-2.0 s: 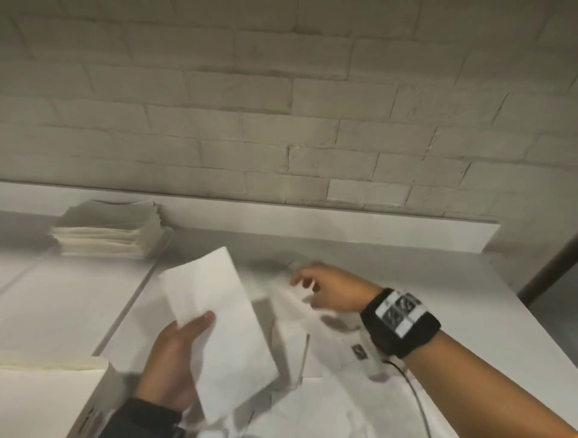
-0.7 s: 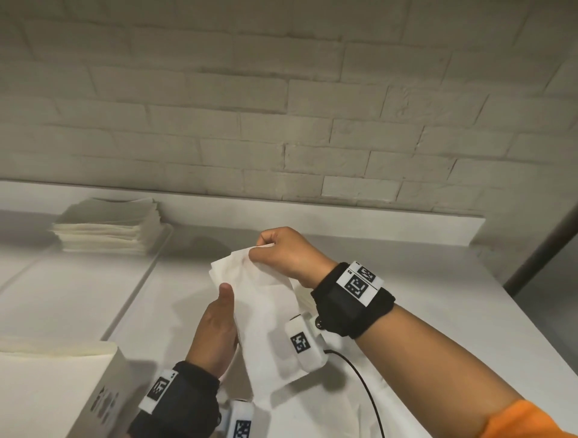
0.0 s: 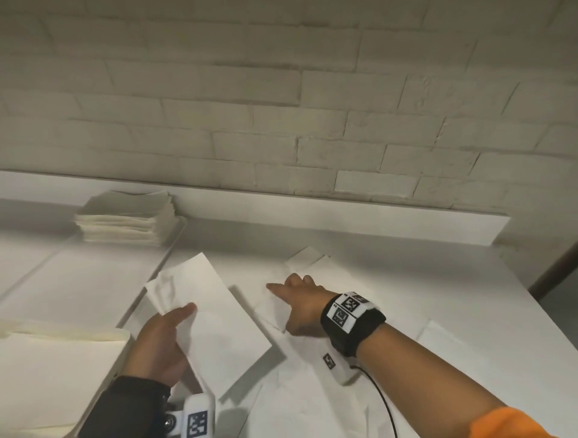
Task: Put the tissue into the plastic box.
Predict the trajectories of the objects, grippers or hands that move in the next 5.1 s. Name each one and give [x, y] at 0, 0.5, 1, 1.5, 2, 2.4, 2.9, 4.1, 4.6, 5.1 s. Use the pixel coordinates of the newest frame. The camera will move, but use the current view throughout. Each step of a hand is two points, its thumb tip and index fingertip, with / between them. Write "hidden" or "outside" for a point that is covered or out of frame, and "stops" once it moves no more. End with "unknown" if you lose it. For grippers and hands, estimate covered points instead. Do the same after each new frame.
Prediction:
bunch of white tissues: [212, 321] [221, 334] [271, 332] [296, 348] [308, 352] [300, 342] [287, 311] [50, 376] [85, 365] [35, 372]
left hand: [195, 309]/[203, 301] [204, 312]/[212, 310] [246, 308]/[256, 309] [283, 295]/[274, 315] [285, 297]/[290, 310] [282, 283]/[291, 289] [268, 335]/[267, 316] unknown
right hand: [295, 323]/[271, 285] [284, 278]/[274, 271] [286, 299]/[288, 305] [300, 309]/[298, 311] [293, 309]/[301, 305] [284, 296]/[300, 296] [302, 245]/[307, 251] [102, 389]/[114, 390] [120, 375]/[134, 362] [328, 416]/[326, 392]

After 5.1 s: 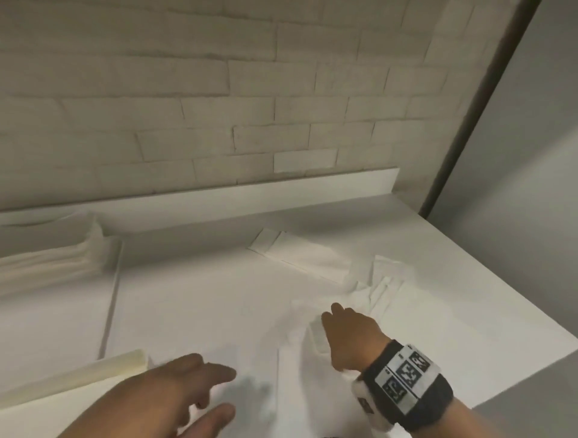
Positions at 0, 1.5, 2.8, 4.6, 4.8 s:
flat white tissue: [312, 393] [326, 381] outside hidden hidden
pair of folded white tissues: hidden hidden hidden [246, 297] [235, 302]
left hand: [233, 403]/[246, 374] outside outside [268, 307]/[267, 298] [250, 301]/[256, 284]
right hand: [340, 344]/[331, 330] [323, 390]/[321, 349] [119, 399]/[100, 329] [361, 261]/[343, 248] [340, 226]/[334, 227]

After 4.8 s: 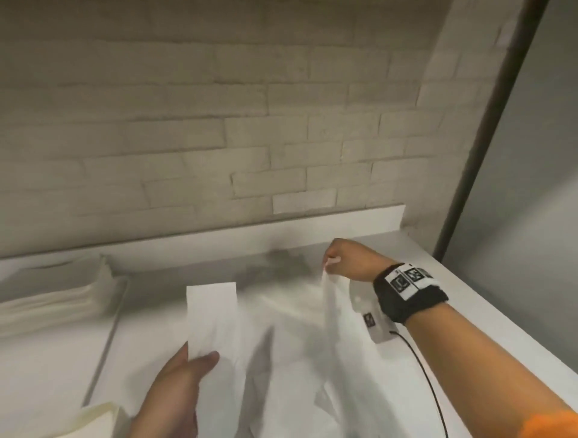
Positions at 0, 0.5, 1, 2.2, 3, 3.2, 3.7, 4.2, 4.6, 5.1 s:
pair of folded white tissues: [215, 352] [183, 370] [6, 434] outside outside outside outside hidden hidden hidden
left hand: [221, 355]/[229, 336] [165, 356]/[187, 342] outside outside outside outside unknown
right hand: [328, 272]/[323, 272] [144, 298]/[151, 301] [28, 327]/[20, 336] outside [80, 427]/[60, 410] outside outside outside/[385, 422] outside/[391, 418] outside

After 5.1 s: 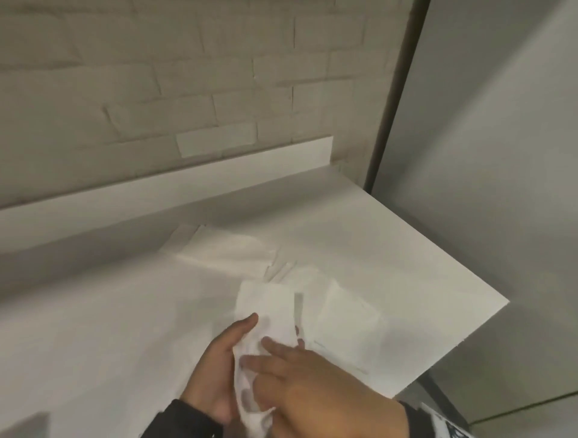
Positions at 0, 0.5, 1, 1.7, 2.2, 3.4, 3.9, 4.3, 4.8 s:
thick bunch of white tissues: [264, 334] [203, 359] [185, 345] [208, 341] [192, 345] [192, 376] [170, 389] [148, 397] [155, 393]
left hand: [268, 320]/[297, 336] [187, 321]/[209, 313] [168, 314]/[200, 302] [178, 321]/[210, 303] [175, 318]/[204, 306] [167, 336]/[205, 323] [150, 365]/[168, 345] [132, 371]/[141, 351] [138, 365]/[151, 346]
right hand: [271, 405]/[257, 391] [292, 302]/[326, 307] [277, 284]/[262, 269] [269, 293]/[271, 268] [308, 300]/[306, 301] [259, 309]/[264, 308] [276, 325]/[308, 330] [305, 297]/[313, 280] [312, 246]/[314, 246]

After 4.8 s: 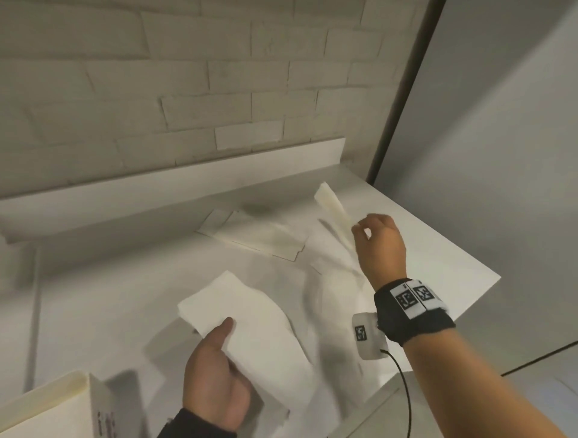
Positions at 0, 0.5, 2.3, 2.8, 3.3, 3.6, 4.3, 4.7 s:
thick bunch of white tissues: [253, 339] [251, 334] [262, 332] [258, 325] [252, 338] [245, 338] [240, 331] [236, 330]
left hand: [236, 317]/[244, 302] [238, 314]/[264, 295] unknown
right hand: [358, 226]/[357, 227] [301, 270]/[312, 285] [256, 280]/[235, 284] [260, 256]/[253, 225] [244, 281]/[230, 255] [273, 254]/[269, 236] [231, 289]/[242, 284] [251, 249]/[254, 244]

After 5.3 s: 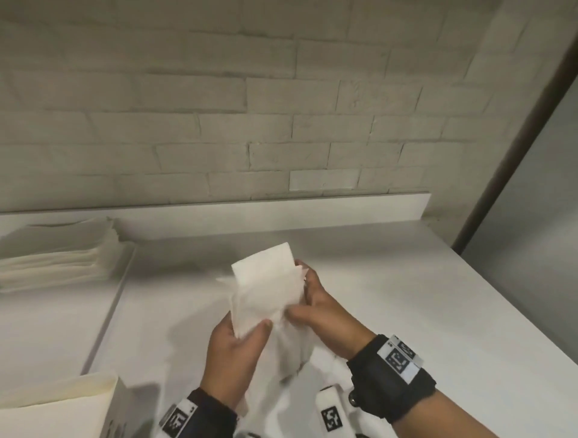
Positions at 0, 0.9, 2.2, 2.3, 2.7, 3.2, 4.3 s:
thick bunch of white tissues: [269, 312] [269, 288] [102, 411] [108, 413] [100, 397] [100, 397] hidden
folded white tissue: hidden hidden [344, 403] [344, 403] [344, 403] [344, 403] [289, 310]
folded white tissue: hidden hidden hidden hidden [387, 413] [387, 413] [359, 370]
left hand: [271, 321]/[268, 308] [259, 319]/[255, 294] outside outside outside [286, 418]/[284, 396] [289, 308]/[285, 307]
right hand: [283, 315]/[288, 267] [282, 321]/[277, 288] outside outside outside outside/[379, 421] [396, 377]/[387, 365]

